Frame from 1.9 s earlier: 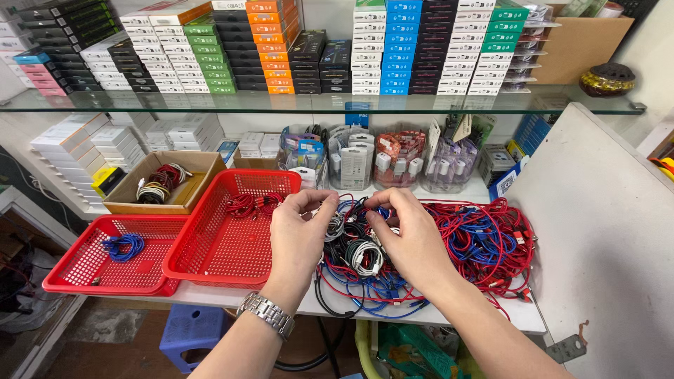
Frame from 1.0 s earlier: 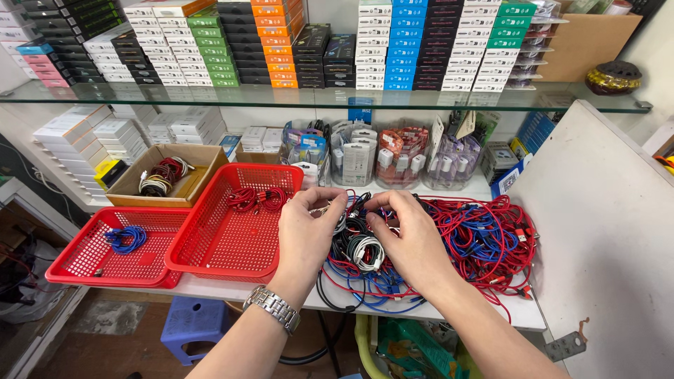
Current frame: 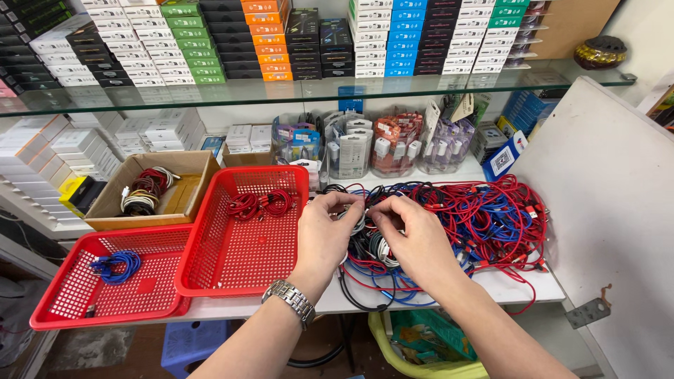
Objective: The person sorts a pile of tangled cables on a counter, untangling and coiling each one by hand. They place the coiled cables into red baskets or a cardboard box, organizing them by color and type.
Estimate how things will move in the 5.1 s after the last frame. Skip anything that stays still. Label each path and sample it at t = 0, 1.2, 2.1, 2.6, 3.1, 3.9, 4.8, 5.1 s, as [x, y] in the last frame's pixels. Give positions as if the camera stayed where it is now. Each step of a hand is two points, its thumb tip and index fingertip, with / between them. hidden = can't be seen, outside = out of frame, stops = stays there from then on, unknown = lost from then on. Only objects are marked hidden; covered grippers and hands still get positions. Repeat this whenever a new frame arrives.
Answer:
grey charging cable: [355, 222] [355, 217] [374, 188] [413, 174] [380, 181] [400, 166] [368, 179] [365, 182]
left hand: [361, 204]/[358, 202] [363, 237]/[350, 222] [349, 177]/[360, 182] [389, 192]/[388, 182] [363, 160]/[366, 161] [368, 164]/[369, 162] [361, 177]/[365, 177] [361, 175]/[362, 176]
right hand: [376, 217]/[375, 213] [378, 213]/[374, 199] [392, 180]/[390, 183] [438, 152]/[430, 156] [448, 163]/[435, 182] [422, 147]/[413, 141] [405, 163]/[394, 155] [384, 181]/[387, 174]

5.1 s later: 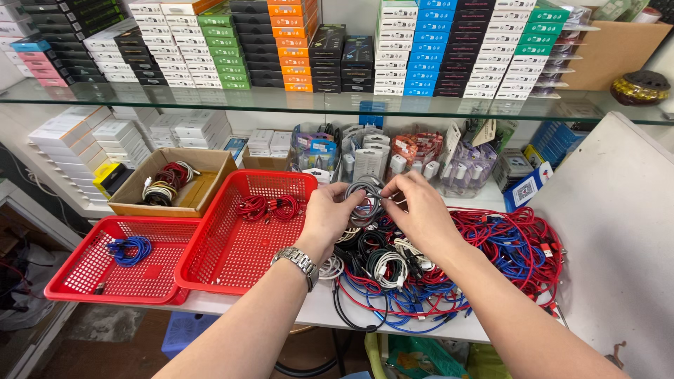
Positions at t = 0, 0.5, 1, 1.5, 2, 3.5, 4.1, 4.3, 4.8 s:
grey charging cable: [364, 200] [332, 190] [338, 195] [337, 193] [359, 195] [336, 188] [394, 193] [374, 185] [379, 211]
left hand: [362, 193]/[364, 194] [318, 191]/[313, 192] [331, 191]/[336, 190] [327, 189]/[332, 188] [322, 190]/[324, 191] [324, 179]/[336, 179] [360, 190]/[373, 192] [326, 184]/[335, 183] [334, 171]/[344, 167]
right hand: [383, 202]/[387, 195] [400, 167]/[390, 167] [369, 164]/[365, 165] [368, 199]/[357, 200] [439, 153]/[435, 177] [430, 237]/[433, 245] [439, 165]/[429, 172] [501, 162]/[482, 162] [459, 199]/[459, 191]

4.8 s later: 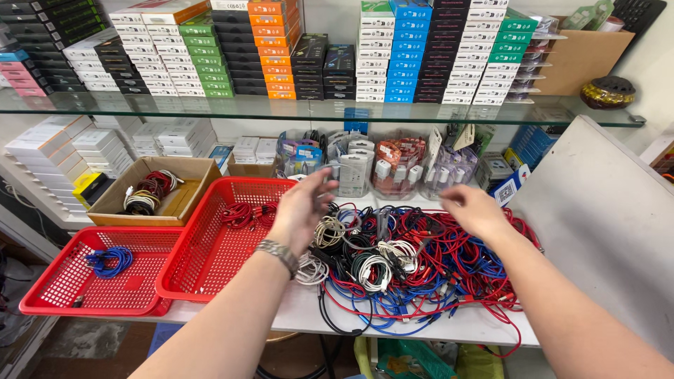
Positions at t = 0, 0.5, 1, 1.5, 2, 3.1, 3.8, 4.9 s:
grey charging cable: [363, 216] [375, 150] [380, 188] [392, 191] [385, 186] [397, 144] [425, 240] [415, 167]
left hand: [317, 177]/[328, 173] [316, 143]/[325, 140] [312, 171]/[319, 169] [370, 187]/[372, 193] [374, 172]/[378, 173] [360, 172]/[373, 186] [355, 188]/[352, 197] [387, 210]/[390, 226]
right hand: [441, 203]/[442, 194] [450, 171]/[439, 181] [464, 209]/[473, 213] [412, 176]/[411, 177] [411, 177]/[403, 156] [430, 143]/[430, 141] [387, 191]/[386, 187] [412, 155]/[421, 153]

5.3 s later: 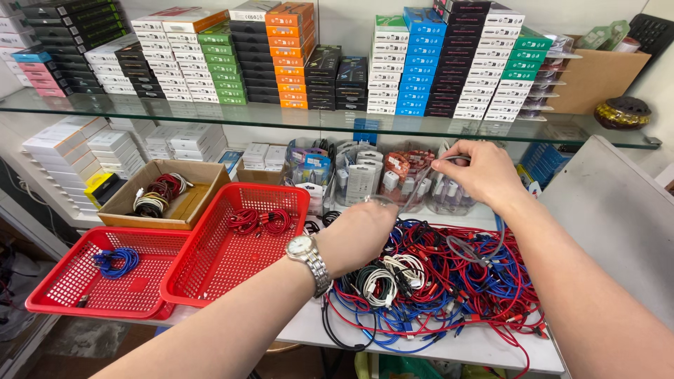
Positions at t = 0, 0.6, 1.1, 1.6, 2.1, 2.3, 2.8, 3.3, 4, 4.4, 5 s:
grey charging cable: [427, 181] [428, 193] [373, 220] [409, 233] [371, 219] [378, 218] [417, 202] [368, 197] [317, 216] [333, 238] [313, 196]
left hand: [386, 229]/[388, 218] [409, 213]/[422, 226] [352, 158]/[354, 152] [369, 207]/[373, 219] [333, 145]/[335, 140] [354, 172]/[352, 162] [385, 231]/[378, 248] [312, 177]/[316, 182] [264, 167]/[259, 168] [344, 233]/[329, 255] [295, 159]/[311, 159]
right hand: [435, 167]/[447, 164] [435, 177]/[447, 172] [368, 226]/[373, 226] [408, 209]/[405, 219] [383, 234]/[365, 231] [398, 241]/[372, 226] [455, 181]/[447, 183] [434, 219]/[423, 212] [409, 247]/[392, 257] [458, 177]/[441, 181] [364, 254]/[350, 254]

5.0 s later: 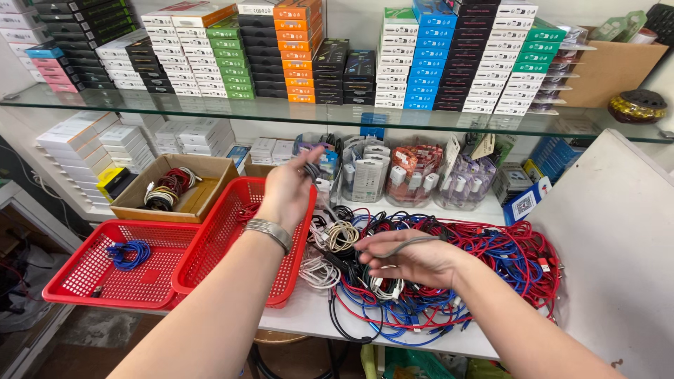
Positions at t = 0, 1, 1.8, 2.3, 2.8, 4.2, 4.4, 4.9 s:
grey charging cable: [321, 189] [369, 190] [384, 213] [390, 202] [385, 211] [391, 209] [392, 207] [376, 195]
left hand: [303, 152]/[319, 152] [367, 181]/[366, 185] [383, 191]/[391, 199] [389, 205]/[389, 202] [379, 193]/[384, 205] [387, 205]/[392, 211] [386, 209]/[381, 213] [372, 193]/[360, 190]
right hand: [372, 248]/[358, 247] [374, 206]/[362, 215] [398, 196]/[401, 190] [400, 202]/[405, 190] [404, 200]/[402, 201] [421, 195]/[396, 211] [387, 225]/[380, 215] [386, 216]/[390, 203]

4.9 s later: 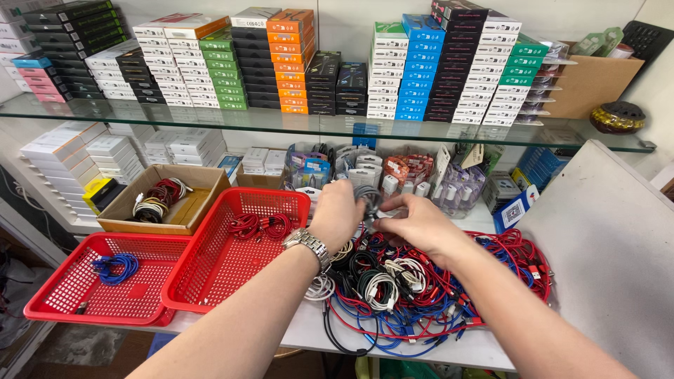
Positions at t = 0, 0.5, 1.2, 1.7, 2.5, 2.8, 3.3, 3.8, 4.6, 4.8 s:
grey charging cable: [366, 203] [383, 208] [385, 209] [387, 203] [357, 202] [318, 205] [224, 200] [165, 193] [197, 180] [193, 183]
left hand: [362, 201]/[350, 199] [374, 204]/[382, 206] [380, 208]/[375, 211] [375, 205]/[379, 199] [347, 204]/[352, 204] [313, 202]/[319, 201] [207, 193]/[216, 191] [150, 191]/[155, 190] [186, 186]/[192, 186] [187, 187]/[194, 188]
right hand: [376, 224]/[381, 211] [401, 224]/[402, 214] [397, 209]/[397, 202] [396, 197]/[391, 198] [371, 198]/[365, 189] [330, 205]/[325, 195] [234, 200]/[234, 197] [174, 194]/[179, 190] [204, 186]/[206, 185] [203, 189]/[204, 189]

